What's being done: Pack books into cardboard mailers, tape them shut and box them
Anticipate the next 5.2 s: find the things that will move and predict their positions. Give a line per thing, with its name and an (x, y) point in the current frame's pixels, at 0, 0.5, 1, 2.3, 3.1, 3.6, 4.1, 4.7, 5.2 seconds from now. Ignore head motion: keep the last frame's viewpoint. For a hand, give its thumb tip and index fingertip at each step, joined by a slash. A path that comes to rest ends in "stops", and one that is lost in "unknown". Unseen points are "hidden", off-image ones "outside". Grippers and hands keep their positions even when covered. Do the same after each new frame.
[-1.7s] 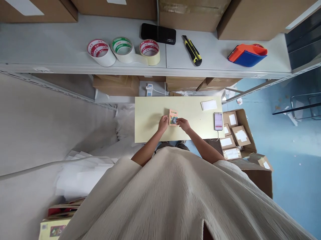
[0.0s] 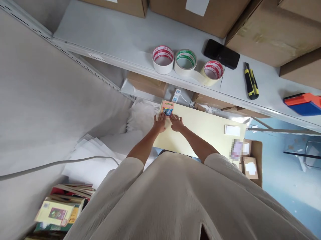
orange and blue tape dispenser: (304, 104) (304, 104) (304, 104) (297, 106) (224, 144) (225, 146) stops
left hand: (166, 129)/(166, 114) (167, 129)/(166, 113) (184, 136)/(185, 123) (218, 141)/(219, 132) (202, 143)/(203, 136) (204, 143)/(205, 137) (201, 143)/(203, 137) (197, 153)/(196, 146) (178, 166)/(175, 158)
right hand: (170, 127)/(168, 115) (181, 133)/(179, 122) (194, 143)/(193, 134) (299, 118)/(297, 110) (221, 150)/(221, 148) (219, 154)/(218, 150) (215, 151)/(212, 147) (211, 155)/(207, 152) (191, 160)/(187, 159)

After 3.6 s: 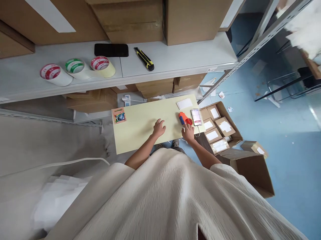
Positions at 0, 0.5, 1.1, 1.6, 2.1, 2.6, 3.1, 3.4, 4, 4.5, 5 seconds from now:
white foam wrapping sheet: hidden hidden hidden (121, 180) (121, 180) (121, 180) (119, 185) (118, 185) (119, 186) (129, 170) (147, 143)
left hand: (165, 126)/(165, 122) (162, 128)/(163, 123) (163, 139)/(161, 133) (149, 159)/(145, 153) (132, 192)/(127, 187) (127, 201)/(122, 196) (123, 200)/(118, 197) (123, 200)/(118, 197) (123, 199)/(117, 197) (129, 182)/(124, 175) (146, 152)/(143, 145)
right hand: (183, 129)/(182, 126) (176, 128)/(174, 126) (175, 133)/(172, 132) (158, 147)/(156, 148) (137, 175)/(135, 176) (130, 180)/(127, 178) (118, 181)/(116, 179) (116, 182)/(114, 180) (117, 181)/(114, 180) (135, 164)/(129, 161) (154, 139)/(149, 136)

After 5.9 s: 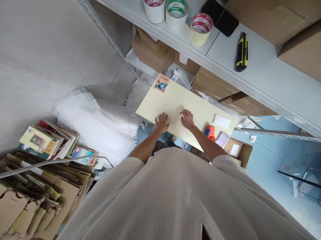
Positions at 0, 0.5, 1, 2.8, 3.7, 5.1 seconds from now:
small orange book: (161, 83) (161, 83) (160, 83) hidden (173, 115) (172, 114)
white foam wrapping sheet: (173, 112) (174, 112) (174, 112) (178, 112) (182, 117) (175, 112)
left hand: (169, 124)/(168, 115) (164, 118)/(164, 110) (155, 91)/(155, 88) unknown
right hand: (183, 118)/(179, 113) (181, 125)/(179, 119) (175, 121)/(175, 116) (178, 122)/(178, 117) (184, 124)/(187, 123) (173, 117)/(175, 118)

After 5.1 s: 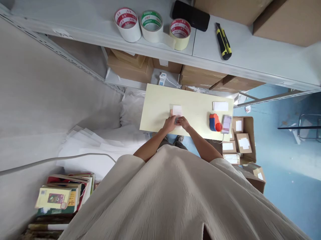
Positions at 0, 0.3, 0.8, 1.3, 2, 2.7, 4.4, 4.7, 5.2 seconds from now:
small orange book: (176, 117) (175, 117) (174, 115) (166, 116) (174, 115) (175, 115) (160, 106) (156, 100) (153, 98)
white foam wrapping sheet: (177, 113) (176, 114) (173, 113) (166, 116) (173, 113) (175, 113) (160, 105) (156, 98) (153, 96)
left hand: (173, 122)/(176, 118) (175, 121)/(176, 118) (177, 119)/(175, 118) (162, 118)/(162, 118) (170, 122)/(169, 119) (172, 121)/(172, 117) (158, 118)/(159, 112) (155, 111)/(155, 105) (154, 111)/(155, 105)
right hand: (176, 119)/(178, 119) (181, 118)/(181, 119) (179, 112)/(176, 117) (170, 118)/(171, 120) (178, 119)/(178, 117) (180, 117)/(181, 116) (164, 111)/(165, 110) (159, 105)/(160, 104) (160, 106)/(161, 105)

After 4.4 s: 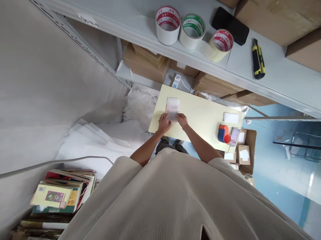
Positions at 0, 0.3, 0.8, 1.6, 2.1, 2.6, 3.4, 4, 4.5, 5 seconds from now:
small orange book: (173, 110) (170, 103) stops
white foam wrapping sheet: (173, 109) (170, 101) stops
brown cardboard mailer with white label: hidden hidden hidden outside outside outside outside outside (106, 192) (176, 151)
left hand: (169, 122)/(170, 115) (166, 114)/(167, 107) (165, 114)/(167, 108) (175, 139)/(176, 131) (165, 165)/(161, 156) (113, 232)/(102, 229) outside outside (113, 209)/(114, 214) (156, 160)/(158, 162)
right hand: (175, 115)/(176, 114) (171, 108)/(172, 107) (173, 110)/(173, 108) (187, 136)/(186, 134) (175, 157)/(175, 154) (119, 217)/(120, 210) outside outside (142, 187)/(145, 179) (197, 150)/(195, 145)

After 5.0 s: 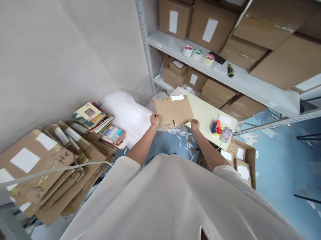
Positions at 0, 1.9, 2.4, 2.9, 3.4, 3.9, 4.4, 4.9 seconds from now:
brown cardboard mailer with white label: (174, 111) (192, 112) (201, 100) (202, 96) stops
left hand: (158, 114)/(159, 115) (182, 104)/(182, 104) (191, 89)/(190, 92) (193, 90)/(193, 91) (196, 95)/(196, 93) (196, 96)/(195, 96) (196, 96)/(195, 87) (197, 94)/(196, 94)
right hand: (189, 119)/(189, 119) (204, 116)/(205, 117) (211, 109)/(211, 110) (209, 103)/(212, 102) (208, 103)/(211, 101) (211, 101)/(209, 104) (208, 102)/(217, 96) (208, 102)/(208, 103)

